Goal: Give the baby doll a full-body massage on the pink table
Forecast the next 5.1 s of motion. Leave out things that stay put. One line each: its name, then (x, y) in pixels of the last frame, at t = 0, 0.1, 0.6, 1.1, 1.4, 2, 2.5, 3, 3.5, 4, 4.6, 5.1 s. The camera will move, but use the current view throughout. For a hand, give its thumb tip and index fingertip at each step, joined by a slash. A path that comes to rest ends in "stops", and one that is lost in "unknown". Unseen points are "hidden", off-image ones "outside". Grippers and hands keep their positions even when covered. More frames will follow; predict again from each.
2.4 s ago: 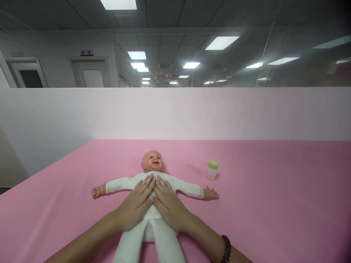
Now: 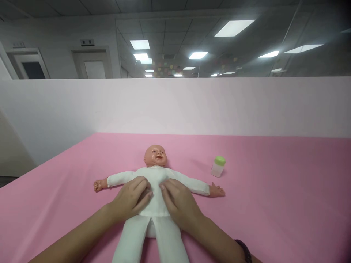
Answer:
left hand: (149, 192)/(150, 188) (152, 199)/(155, 178) (154, 199)/(155, 172) (152, 192)/(149, 172) (145, 185)/(142, 191) (154, 202)/(159, 176) (152, 190)/(146, 174) (146, 185)/(147, 185) (156, 200)/(158, 175) (152, 188)/(150, 171) (154, 205)/(160, 178) (155, 196)/(154, 172)
right hand: (164, 187)/(160, 192) (158, 195)/(151, 186) (154, 193)/(149, 178) (160, 187)/(162, 173) (166, 186)/(163, 184) (153, 199)/(151, 179) (157, 191)/(162, 174) (167, 194)/(155, 187) (155, 196)/(153, 177) (157, 189)/(161, 173) (156, 199)/(145, 188) (156, 191)/(153, 174)

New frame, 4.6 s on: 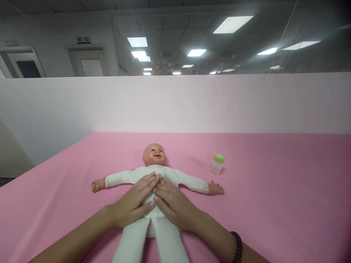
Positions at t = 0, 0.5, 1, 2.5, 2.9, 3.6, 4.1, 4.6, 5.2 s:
left hand: (153, 204)/(159, 176) (154, 195)/(153, 171) (147, 183)/(147, 184) (151, 187)/(146, 171) (148, 184)/(148, 173) (144, 181)/(143, 182) (146, 184)/(148, 168) (139, 180)/(141, 168) (128, 180)/(131, 171)
right hand: (155, 198)/(144, 188) (155, 190)/(152, 173) (166, 187)/(158, 183) (156, 189)/(159, 172) (162, 186)/(163, 172) (172, 179)/(175, 185) (169, 179)/(169, 174) (173, 175)/(177, 168) (193, 190)/(190, 181)

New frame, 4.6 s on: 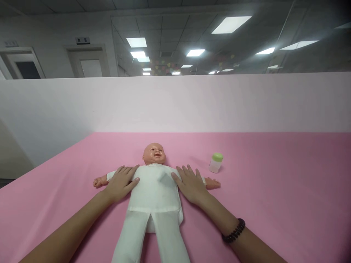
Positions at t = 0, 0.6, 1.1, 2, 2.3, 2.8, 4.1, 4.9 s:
left hand: (139, 179)/(141, 167) (129, 179)/(132, 171) (120, 178)/(120, 174) (113, 168)/(112, 157) (120, 161)/(120, 154) (123, 158)/(124, 157) (127, 160)/(122, 164) (122, 159)/(119, 161)
right hand: (172, 174)/(177, 168) (192, 188)/(190, 179) (203, 189)/(205, 182) (208, 175)/(203, 162) (202, 164)/(202, 152) (194, 164)/(197, 166) (194, 161)/(197, 163) (202, 163)/(200, 162)

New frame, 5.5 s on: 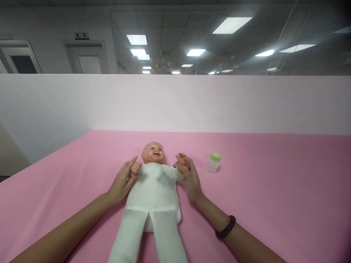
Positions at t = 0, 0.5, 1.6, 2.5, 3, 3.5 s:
left hand: (136, 174)/(137, 157) (141, 182)/(151, 170) (117, 162)/(114, 162) (139, 184)/(149, 179) (123, 157)/(110, 149) unknown
right hand: (183, 165)/(178, 157) (164, 196)/(155, 184) (197, 165)/(199, 167) (166, 193)/(154, 191) (195, 155)/(202, 151) (197, 167)/(200, 166)

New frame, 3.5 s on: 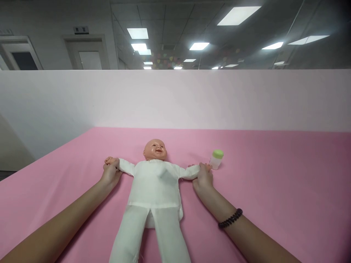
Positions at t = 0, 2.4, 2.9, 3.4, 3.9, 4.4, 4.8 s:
right hand: (199, 164)/(202, 163) (196, 160)/(201, 156) (167, 188)/(155, 182) (196, 159)/(203, 153) unknown

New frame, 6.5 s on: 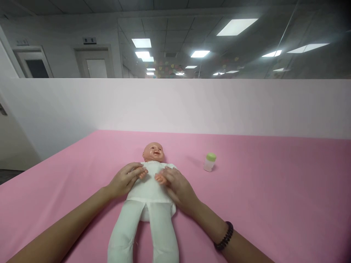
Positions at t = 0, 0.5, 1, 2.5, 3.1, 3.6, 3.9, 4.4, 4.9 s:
left hand: (137, 176)/(145, 170) (122, 159)/(113, 154) (125, 161)/(116, 151) (119, 162)/(113, 162) stops
right hand: (167, 183)/(161, 173) (195, 165)/(200, 162) unknown

